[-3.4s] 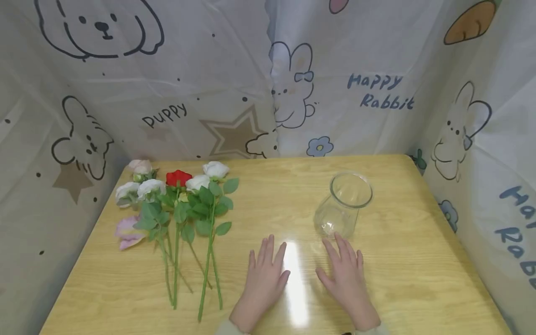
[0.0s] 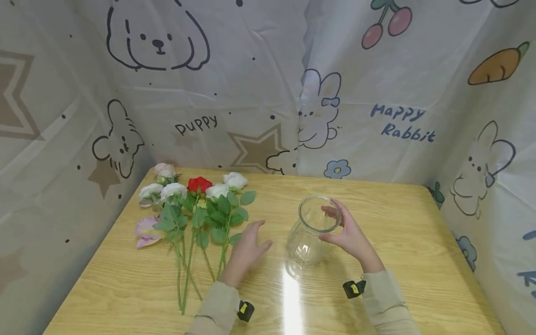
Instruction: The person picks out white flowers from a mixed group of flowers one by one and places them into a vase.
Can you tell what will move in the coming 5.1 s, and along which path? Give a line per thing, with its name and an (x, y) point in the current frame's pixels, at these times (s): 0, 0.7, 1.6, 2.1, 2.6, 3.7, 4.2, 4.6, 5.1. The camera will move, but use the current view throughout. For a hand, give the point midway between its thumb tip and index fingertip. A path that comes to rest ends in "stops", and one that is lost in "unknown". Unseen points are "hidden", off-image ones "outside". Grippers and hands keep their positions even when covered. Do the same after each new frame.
single white rose: (229, 224) (227, 224) (242, 178) (266, 140) (292, 107) (321, 112) (323, 154) (314, 169) (311, 167)
left hand: (263, 228) (218, 246) (235, 211) (258, 179) (284, 156) (316, 166) (311, 192) (304, 204) (297, 203)

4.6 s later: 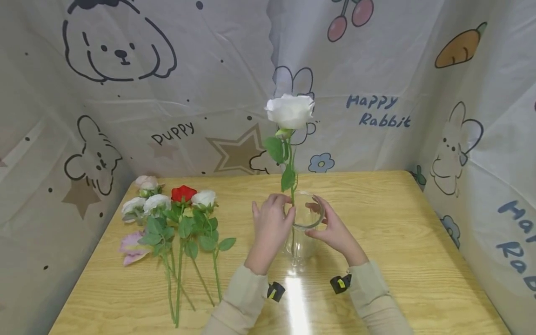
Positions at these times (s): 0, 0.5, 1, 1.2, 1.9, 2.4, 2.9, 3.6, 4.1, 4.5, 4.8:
single white rose: (212, 241) (212, 241) (212, 241) (212, 241) (212, 241) (212, 241) (211, 237) (213, 237) (218, 216) (218, 187) (223, 168)
left hand: (286, 203) (279, 203) (267, 203) (262, 206) (246, 216) (231, 229) (215, 246) (212, 260) (214, 234) (217, 207) (223, 193)

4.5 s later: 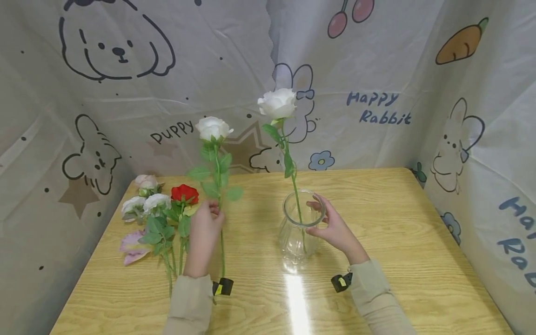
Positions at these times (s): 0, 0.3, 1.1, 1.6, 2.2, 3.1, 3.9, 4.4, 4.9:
single white rose: (219, 186) (224, 167) (261, 120) (290, 116) (299, 162) (302, 182) stops
left hand: (217, 206) (223, 192) (259, 158) (285, 156) (293, 186) (291, 200) (254, 203) (222, 219) (194, 238)

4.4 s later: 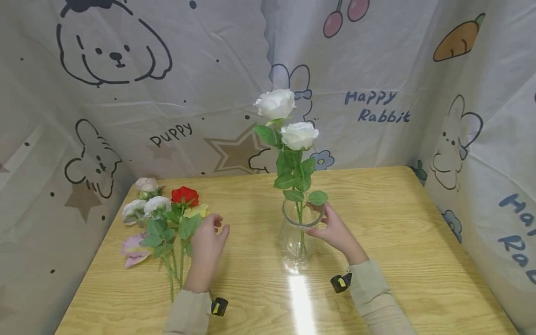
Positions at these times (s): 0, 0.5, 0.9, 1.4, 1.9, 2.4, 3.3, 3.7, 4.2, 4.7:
white multi-bloom flower stem: (160, 238) (160, 238) (160, 238) (160, 238) (161, 236) (161, 227) (175, 168) (198, 136) (240, 108) (279, 114)
left hand: (222, 220) (194, 240) (176, 259) (168, 272) (173, 273) (171, 263) (191, 209) (215, 188) (253, 169) (287, 175)

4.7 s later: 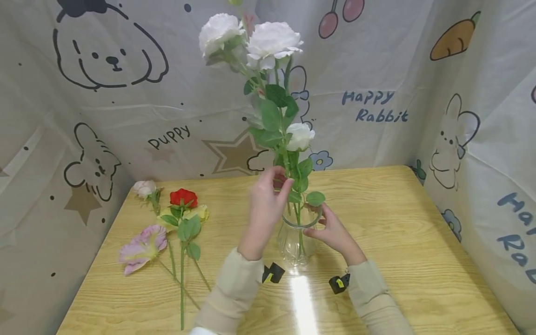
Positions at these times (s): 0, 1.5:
white multi-bloom flower stem: (272, 116) (283, 186)
left hand: (283, 176) (293, 216)

